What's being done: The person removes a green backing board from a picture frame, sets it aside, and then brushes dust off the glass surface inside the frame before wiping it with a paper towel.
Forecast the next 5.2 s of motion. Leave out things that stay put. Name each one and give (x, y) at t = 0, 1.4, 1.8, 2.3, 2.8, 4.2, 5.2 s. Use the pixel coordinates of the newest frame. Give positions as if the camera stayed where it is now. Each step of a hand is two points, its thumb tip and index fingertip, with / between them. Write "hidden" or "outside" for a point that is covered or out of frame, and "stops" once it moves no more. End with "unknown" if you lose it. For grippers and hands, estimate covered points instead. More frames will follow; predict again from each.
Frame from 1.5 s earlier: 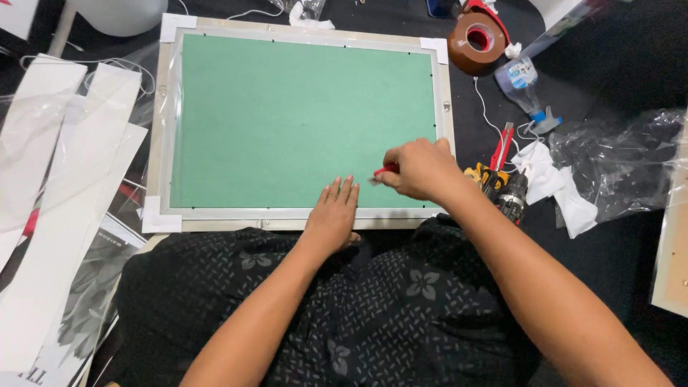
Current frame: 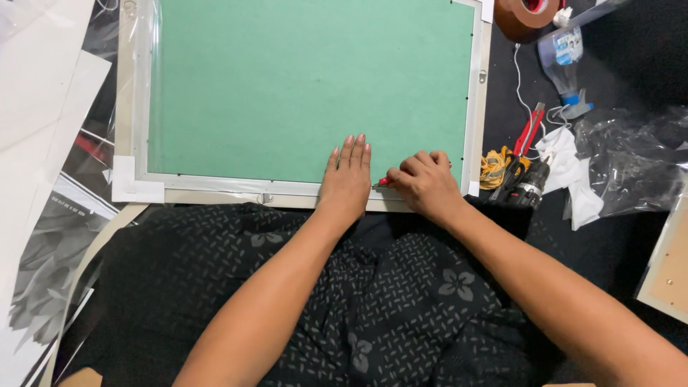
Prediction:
red utility knife with black grip: (389, 182) (446, 182) (456, 176) (500, 116) (435, 179) (454, 155) (445, 123)
left hand: (354, 193)/(365, 147) (367, 213)/(379, 158) (369, 214)/(380, 159) (378, 163)/(362, 115) (390, 162)/(370, 124) (390, 168)/(371, 120) (386, 173)/(366, 123)
right hand: (390, 177)/(392, 176) (444, 182)/(447, 175) (451, 176)/(458, 169) (523, 97)/(505, 102) (459, 172)/(450, 185) (462, 142)/(457, 148) (459, 121)/(454, 117)

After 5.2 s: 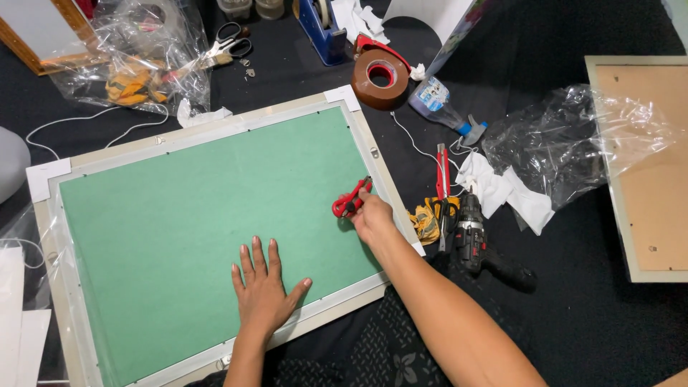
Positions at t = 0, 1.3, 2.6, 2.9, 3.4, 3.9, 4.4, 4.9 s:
red utility knife with black grip: (351, 199) (342, 170) (354, 144) (347, 129) (344, 119) (353, 122) (368, 138) (413, 175)
left hand: (309, 278)/(271, 241) (330, 284)/(280, 233) (335, 287)/(284, 237) (331, 262)/(281, 228) (330, 264)/(282, 227) (331, 262)/(282, 224) (330, 258)/(290, 220) (310, 246)/(279, 205)
right hand: (361, 192)/(358, 189) (349, 156)/(346, 162) (358, 138)/(357, 132) (340, 134)/(350, 129) (336, 125)/(341, 122) (340, 113)/(341, 117) (350, 134)/(358, 131) (402, 177)/(414, 166)

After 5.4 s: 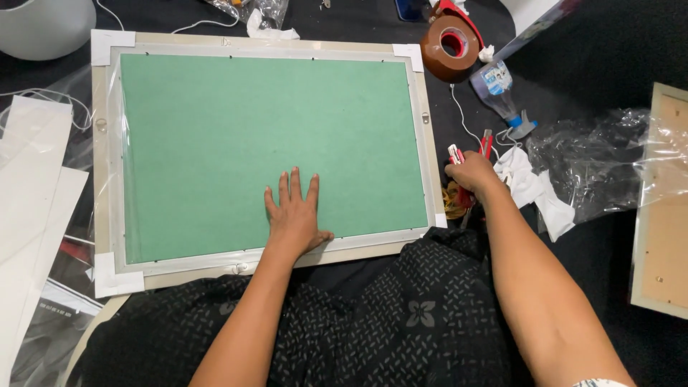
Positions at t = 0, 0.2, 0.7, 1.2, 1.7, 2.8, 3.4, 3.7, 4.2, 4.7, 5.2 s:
red utility knife with black grip: (459, 170) (457, 166) (458, 168) (453, 149) (460, 148) (468, 146) (464, 131) (450, 155) (450, 192) stops
left hand: (330, 238)/(314, 179) (334, 248)/(319, 183) (339, 242)/(308, 175) (335, 217)/(305, 164) (330, 214)/(306, 170) (345, 208)/(327, 165) (343, 209)/(328, 165) (342, 210)/(326, 160) (339, 213)/(327, 160) (343, 216)/(314, 165) (343, 216)/(317, 163)
right hand: (446, 175)/(457, 164) (444, 172)/(458, 162) (445, 165)/(449, 168) (444, 144)/(446, 140) (453, 154)/(453, 147) (460, 151)/(464, 146) (459, 131)/(467, 125) (444, 145)/(446, 147) (427, 179)/(429, 181) (428, 186)/(428, 184) (432, 188)/(430, 185)

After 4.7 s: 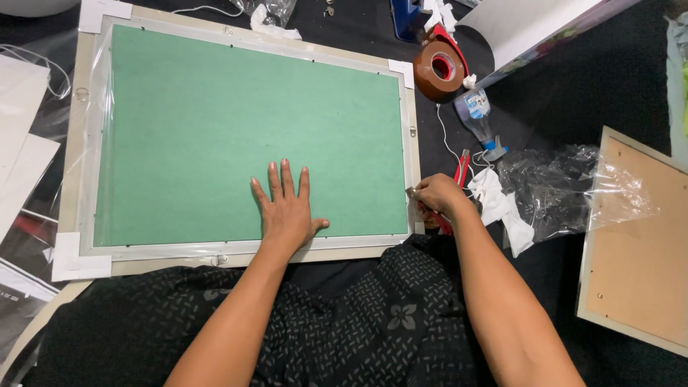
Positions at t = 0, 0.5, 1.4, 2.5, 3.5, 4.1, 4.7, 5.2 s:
left hand: (328, 225)/(303, 172) (327, 226)/(306, 170) (331, 237)/(323, 172) (336, 234)/(338, 179) (400, 222)/(409, 190) (407, 229)/(427, 210) (403, 238)/(419, 219) (405, 231)/(393, 213)
right hand: (411, 203)/(411, 201) (414, 205)/(412, 202) (419, 198)/(415, 196) (408, 199)/(405, 198) (397, 204)/(393, 201) (393, 177)/(397, 179) (388, 177)/(397, 186) (387, 173)/(401, 183)

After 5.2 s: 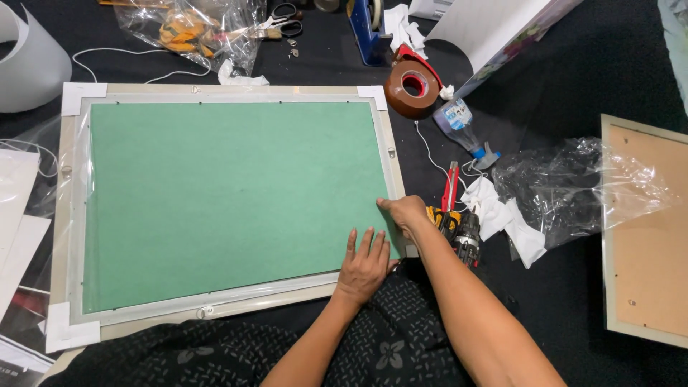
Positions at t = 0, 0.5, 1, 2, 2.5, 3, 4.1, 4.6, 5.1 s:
green backing board: (239, 198) (241, 194) (250, 192) (339, 187) (321, 137) (353, 152) hidden outside outside
left hand: (401, 258)/(387, 241) (407, 263)/(393, 243) (239, 245)/(223, 227) (160, 199)/(156, 206) (67, 214)/(105, 247) (78, 200)/(122, 205) (253, 204)/(281, 221) (301, 230)/(298, 243) (286, 240)/(279, 251)
right hand: (378, 200)/(396, 208) (381, 191)/(401, 203) (378, 177)/(396, 188) (489, 158)/(490, 166) unknown

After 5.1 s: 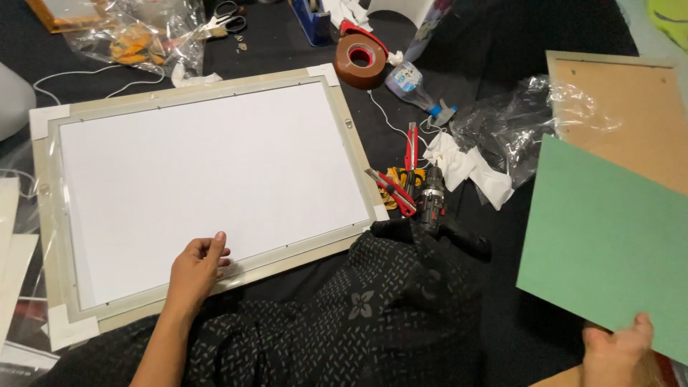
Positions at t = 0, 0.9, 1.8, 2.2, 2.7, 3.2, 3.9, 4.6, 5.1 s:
green backing board: (615, 242) (626, 240) (615, 233) (461, 224) stops
large white paper sheet: (213, 185) (213, 185) (213, 185) (213, 185) (213, 184) (210, 178) outside outside outside
left hand: (222, 233)/(223, 246) (224, 233)/(223, 248) (228, 232)/(226, 247) (238, 234)/(227, 240) (214, 230)/(140, 256) (204, 232)/(140, 243) (4, 259)/outside outside outside
right hand: (624, 321)/(637, 306) (610, 305)/(603, 302) (582, 295)/(576, 291) (585, 297)/(560, 308) (373, 115)/(367, 111) (290, 159)/(291, 161) (287, 178)/(295, 175) (285, 182)/(292, 180) (284, 187)/(293, 182)

